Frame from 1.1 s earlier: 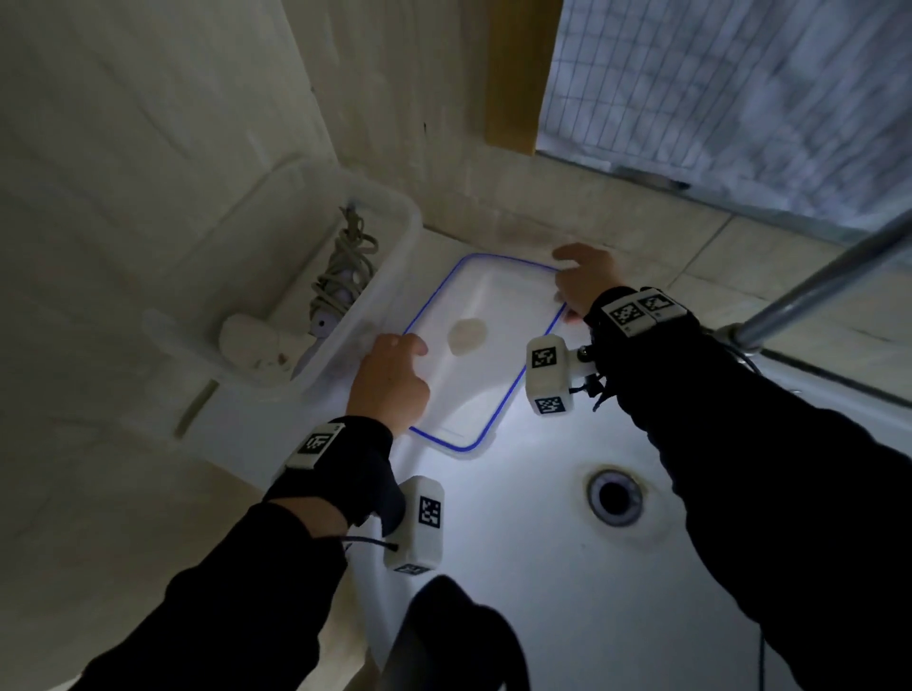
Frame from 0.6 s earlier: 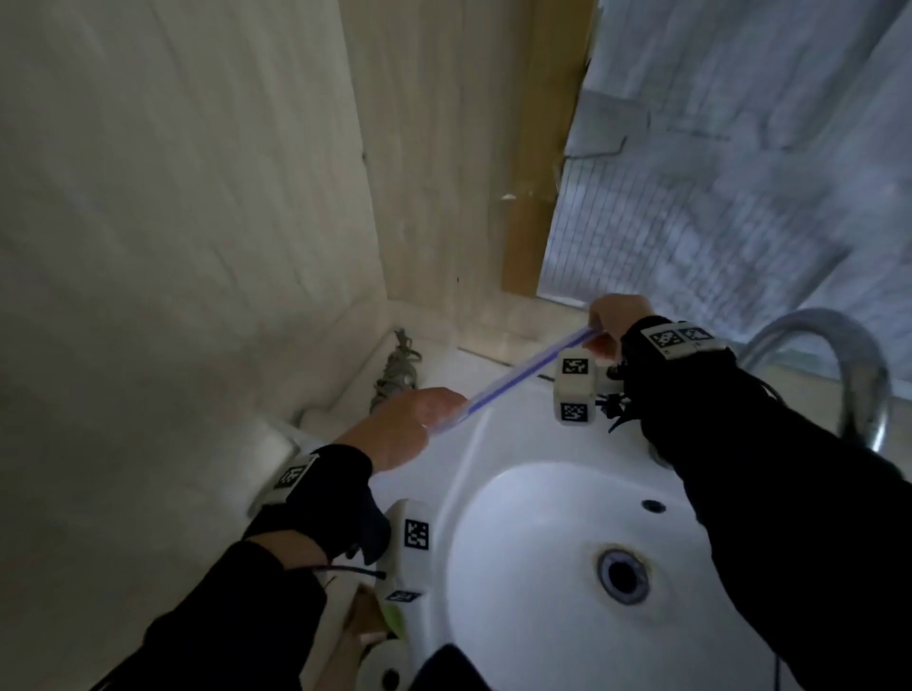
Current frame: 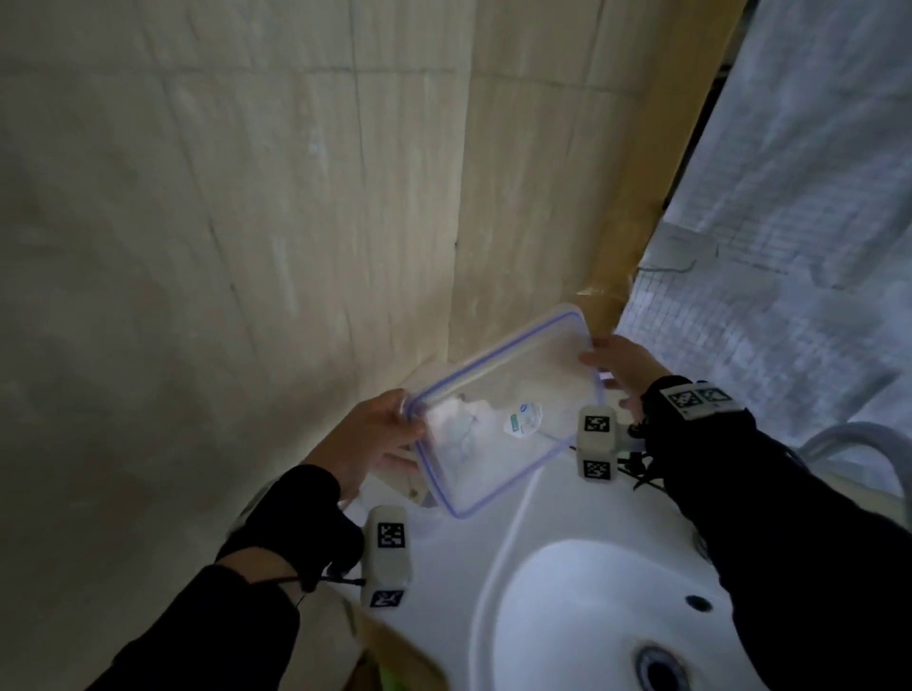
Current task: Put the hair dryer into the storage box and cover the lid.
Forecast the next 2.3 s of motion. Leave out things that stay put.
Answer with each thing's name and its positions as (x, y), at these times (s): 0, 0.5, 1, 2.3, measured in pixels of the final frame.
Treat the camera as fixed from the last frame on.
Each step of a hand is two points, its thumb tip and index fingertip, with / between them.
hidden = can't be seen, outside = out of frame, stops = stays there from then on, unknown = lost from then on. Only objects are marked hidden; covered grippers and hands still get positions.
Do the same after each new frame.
clear plastic lid with blue rim: (506, 410) (434, 424) (427, 435) (444, 439)
left hand: (430, 429)/(429, 419) (359, 447)/(349, 464) (361, 455)/(349, 465) (370, 458)/(365, 470)
right hand: (579, 354)/(582, 348) (487, 354)/(490, 352) (472, 365)/(475, 362) (485, 379)/(481, 363)

